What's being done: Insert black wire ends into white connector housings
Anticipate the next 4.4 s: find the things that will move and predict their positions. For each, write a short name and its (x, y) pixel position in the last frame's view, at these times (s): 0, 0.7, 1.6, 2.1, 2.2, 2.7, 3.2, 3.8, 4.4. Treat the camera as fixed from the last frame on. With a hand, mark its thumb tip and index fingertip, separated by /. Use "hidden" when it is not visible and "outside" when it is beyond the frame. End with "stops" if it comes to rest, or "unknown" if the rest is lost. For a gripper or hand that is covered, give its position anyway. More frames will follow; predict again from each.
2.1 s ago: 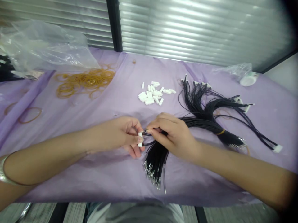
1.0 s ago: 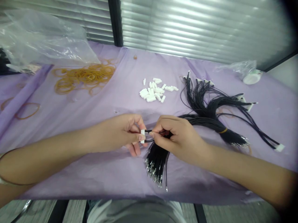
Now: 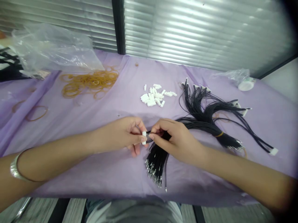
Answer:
white connector housing: (144, 138) (145, 139) (143, 130) (142, 130) (142, 131) (142, 131) (143, 133) stops
small bunch of black wires: (151, 138) (151, 140) (149, 130) (149, 130) (150, 131) (151, 130) (151, 132) (150, 133) (150, 135)
left hand: (149, 140)/(145, 136) (148, 141)/(145, 137) (146, 132)/(147, 129) (146, 132)/(147, 131) (146, 133)/(147, 130) (145, 134)/(147, 131) (145, 134)/(146, 133) (145, 133)/(147, 133) (146, 138)/(150, 136)
right hand: (152, 136)/(155, 138) (151, 135)/(153, 138) (154, 139)/(155, 139) (156, 137)/(153, 136) (153, 140)/(151, 141) (161, 130)/(157, 132) (155, 128)/(155, 128) (156, 128)/(153, 128) (148, 132)/(147, 127)

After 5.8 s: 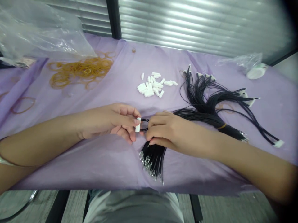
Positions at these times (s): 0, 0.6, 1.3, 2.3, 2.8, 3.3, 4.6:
black wire with metal tip: hidden (148, 143) (147, 131) (147, 133) (146, 133) (145, 133) (145, 130)
right hand: (151, 143)/(149, 143) (154, 142)/(149, 141) (153, 134)/(152, 136) (153, 136)/(153, 138) (151, 135)/(152, 138) (150, 134)/(152, 139) (150, 131)/(149, 133)

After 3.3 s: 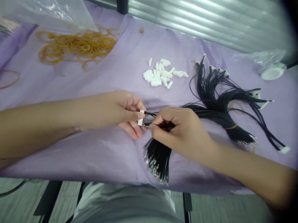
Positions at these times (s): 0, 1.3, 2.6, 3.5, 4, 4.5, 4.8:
white connector housing: (141, 118) (141, 117) (140, 115) (140, 114) (140, 114) (139, 113) (142, 111)
small bunch of black wires: (150, 118) (149, 116) (149, 116) (151, 113) (150, 113) (147, 112) (151, 114)
black wire with metal tip: (149, 126) (150, 123) (149, 123) (148, 121) (146, 121) (143, 119) (149, 118)
left hand: (148, 118)/(146, 119) (151, 115)/(147, 117) (148, 115)/(146, 116) (148, 113)/(148, 113) (148, 113)/(147, 113) (150, 113)/(146, 113) (153, 112)/(145, 109)
right hand: (155, 128)/(158, 133) (156, 124)/(155, 126) (154, 126)/(157, 123) (160, 125)/(146, 120) (151, 122)/(165, 121) (146, 123)/(156, 130) (146, 124)/(149, 112)

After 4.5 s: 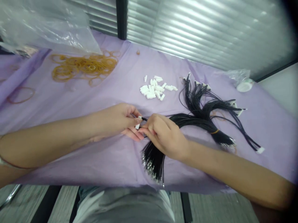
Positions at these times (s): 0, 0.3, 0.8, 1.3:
white connector housing: (138, 123) (141, 121) (162, 84) hidden
small bunch of black wires: (145, 122) (148, 124) (165, 96) hidden
black wire with metal tip: (142, 128) (147, 126) (162, 96) hidden
left hand: (147, 123)/(144, 122) (150, 121)/(143, 119) (148, 114)/(147, 103) (149, 151)/(163, 138)
right hand: (144, 131)/(153, 137) (144, 132)/(146, 122) (160, 102)/(162, 107) unknown

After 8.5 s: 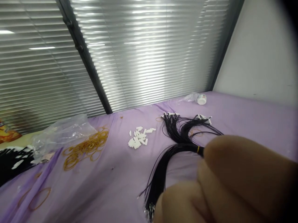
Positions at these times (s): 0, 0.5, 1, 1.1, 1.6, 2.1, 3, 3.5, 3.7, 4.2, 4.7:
white connector housing: hidden hidden hidden hidden (142, 144) (134, 156) (135, 155) (136, 159) (136, 163) (132, 170) (133, 172)
black wire with metal tip: hidden hidden hidden hidden hidden hidden (146, 185) (142, 177) (140, 172) stops

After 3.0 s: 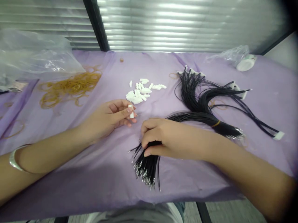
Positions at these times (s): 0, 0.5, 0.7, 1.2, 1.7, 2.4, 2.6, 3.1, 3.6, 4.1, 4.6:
white connector housing: (131, 111) (132, 116) (131, 121) (125, 128) (125, 130) stops
black wire with metal tip: (140, 146) (136, 139) (135, 133) (137, 130) (136, 133) (135, 134) stops
left hand: (135, 109)/(134, 113) (137, 117)/(137, 115) (135, 124)/(136, 121) (127, 130)/(129, 128) (128, 131)/(129, 129) (130, 135)/(128, 131) (131, 134)/(129, 131) (132, 132)/(130, 131) stops
right hand: (147, 153)/(146, 153) (142, 137)/(140, 140) (139, 132)/(135, 135) (141, 130)/(144, 135) (141, 134)/(143, 137) (139, 135)/(141, 139) (137, 136)/(141, 140) (135, 136)/(139, 141) (137, 136)/(138, 133) (137, 134)/(137, 138) (137, 134)/(137, 139)

